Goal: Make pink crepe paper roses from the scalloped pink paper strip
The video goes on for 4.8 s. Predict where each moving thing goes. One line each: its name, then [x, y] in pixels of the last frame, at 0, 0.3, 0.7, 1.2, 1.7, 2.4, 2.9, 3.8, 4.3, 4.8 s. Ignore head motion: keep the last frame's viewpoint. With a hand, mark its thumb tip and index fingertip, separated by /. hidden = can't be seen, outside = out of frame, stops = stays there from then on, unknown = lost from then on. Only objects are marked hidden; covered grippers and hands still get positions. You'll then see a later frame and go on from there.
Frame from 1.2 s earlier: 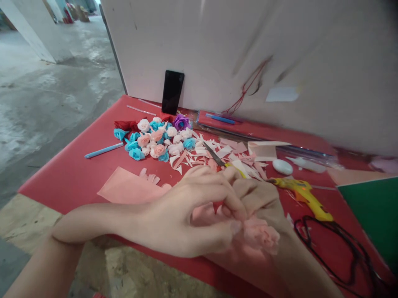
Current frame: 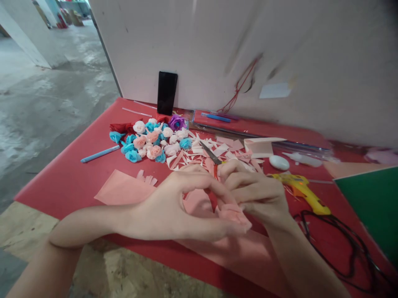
pink crepe paper rose on wire stem: [235, 218] [235, 219] [234, 218] [279, 159] [270, 180] [271, 179] [251, 179] [221, 185] [223, 181] [266, 216]
pink crepe paper petal: hidden hidden hidden hidden hidden hidden hidden hidden [224, 208] [230, 187]
left hand: [242, 229]/[233, 215] [239, 226]/[234, 217] [239, 223]/[234, 217] [228, 196]/[221, 190] [218, 192]/[211, 195] [224, 194]/[213, 197] [197, 175]/[189, 185] [227, 206]/[226, 210] [219, 206]/[226, 211] [222, 178]/[226, 180]
right hand: [239, 211]/[225, 214] [239, 210]/[223, 215] [237, 207]/[222, 212] [264, 161]/[257, 174] [248, 178]/[243, 193] [252, 180]/[250, 198] [240, 177]/[235, 195] [222, 186]/[220, 193] [229, 183]/[224, 189] [270, 210]/[255, 207]

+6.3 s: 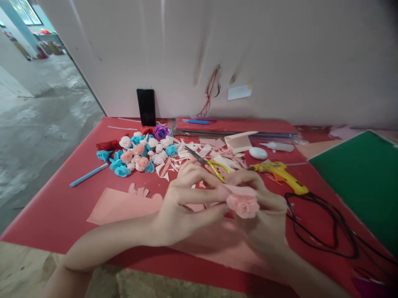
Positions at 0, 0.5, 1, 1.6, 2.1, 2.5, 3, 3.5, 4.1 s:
pink crepe paper rose on wire stem: [243, 205] [241, 204] [256, 194] [241, 197] [251, 195] [255, 183] [241, 202] [242, 199] [246, 201]
pink crepe paper petal: [239, 190] [240, 191] [239, 186] [233, 186] [238, 185] [239, 183] [236, 185] [231, 185] [232, 191]
left hand: [234, 201]/[233, 208] [233, 201]/[235, 204] [221, 193]/[233, 195] [228, 191]/[231, 200] [220, 188]/[240, 189] [220, 193]/[242, 193] [225, 194]/[242, 187] [227, 197]/[230, 209] [226, 198]/[234, 205]
right hand: [225, 194]/[225, 199] [228, 196]/[232, 195] [244, 192]/[235, 186] [234, 189]/[238, 189] [237, 190]/[243, 185] [241, 183]/[233, 180] [234, 193]/[235, 198] [233, 193]/[231, 198] [231, 193]/[229, 197]

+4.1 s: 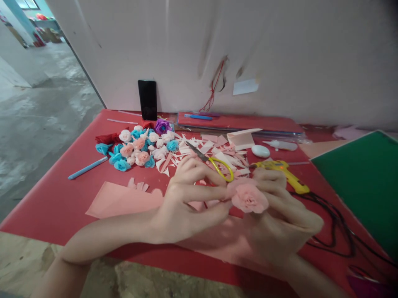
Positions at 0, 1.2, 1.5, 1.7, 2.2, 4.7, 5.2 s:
pink crepe paper rose on wire stem: [249, 199] [237, 180] [235, 180] [234, 177] [240, 167] [233, 189] [233, 191]
pink crepe paper petal: [236, 189] [222, 171] [221, 171] [219, 172] [227, 179] [248, 197] [249, 199]
left hand: [230, 196]/[238, 202] [228, 184]/[234, 191] [228, 184]/[233, 191] [229, 182]/[231, 191] [215, 174]/[228, 174] unknown
right hand: [234, 191]/[233, 194] [229, 180]/[235, 173] [227, 180]/[231, 175] [226, 179]/[231, 178] [232, 176]/[233, 180] [231, 204]/[246, 218] [232, 209]/[246, 223]

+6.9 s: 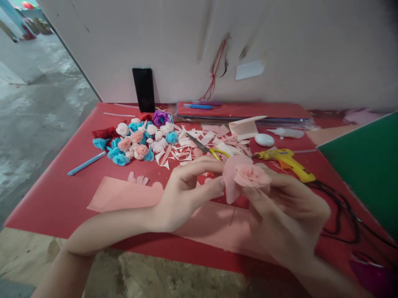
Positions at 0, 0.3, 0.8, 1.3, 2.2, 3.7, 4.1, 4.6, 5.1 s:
pink crepe paper rose on wire stem: [251, 176] [248, 175] [246, 176] [246, 177] [236, 175] [233, 183] [245, 179] [243, 181] [243, 183]
pink crepe paper petal: [231, 179] [230, 181] [233, 185] [238, 192] [240, 196] hidden hidden hidden hidden
left hand: [231, 179]/[240, 180] [233, 179]/[247, 180] [236, 186]/[243, 176] [241, 197]/[241, 175] [236, 189]/[230, 175] [229, 194]/[234, 163] [235, 186]/[246, 181] [235, 185]/[231, 188] [228, 186]/[227, 199]
right hand: [237, 185]/[247, 183] [234, 183]/[242, 179] [235, 184]/[244, 183] [237, 185]/[247, 190] [230, 201]/[231, 198] [227, 188]/[229, 196] [230, 190]/[239, 192] [234, 196]/[242, 197] [234, 197]/[240, 200]

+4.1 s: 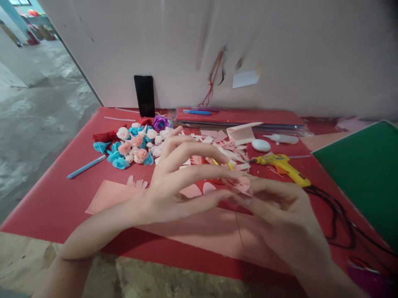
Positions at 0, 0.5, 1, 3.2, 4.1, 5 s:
pink crepe paper rose on wire stem: [241, 184] [239, 186] [239, 188] [244, 196] [226, 198] [209, 196]
left hand: [232, 190]/[242, 186] [231, 189]/[228, 192] [225, 190]/[225, 203] unknown
right hand: [228, 194]/[236, 196] [231, 200]/[238, 201] [231, 201]/[237, 204] [239, 204]/[238, 199] [233, 203]/[231, 210] [222, 195]/[222, 213]

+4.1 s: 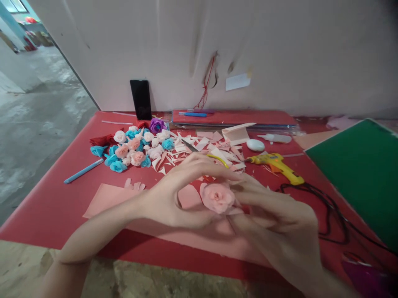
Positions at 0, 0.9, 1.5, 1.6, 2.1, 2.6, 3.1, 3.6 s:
pink crepe paper rose on wire stem: [218, 197] [202, 195] [202, 192] [203, 189] [200, 186] [205, 195] [218, 189] [228, 178]
left hand: [216, 206]/[245, 186] [214, 201]/[237, 193] [212, 204]/[237, 188] [210, 198]/[234, 182] [220, 194]/[228, 176] [216, 202]/[238, 185] [218, 191]/[238, 179] [215, 186]/[226, 164]
right hand: [225, 202]/[222, 208] [215, 194]/[214, 211] [222, 191]/[220, 204] [222, 194]/[216, 203] [217, 200]/[211, 196] [224, 211]/[214, 194] [235, 198]/[221, 202] [222, 185]/[229, 210]

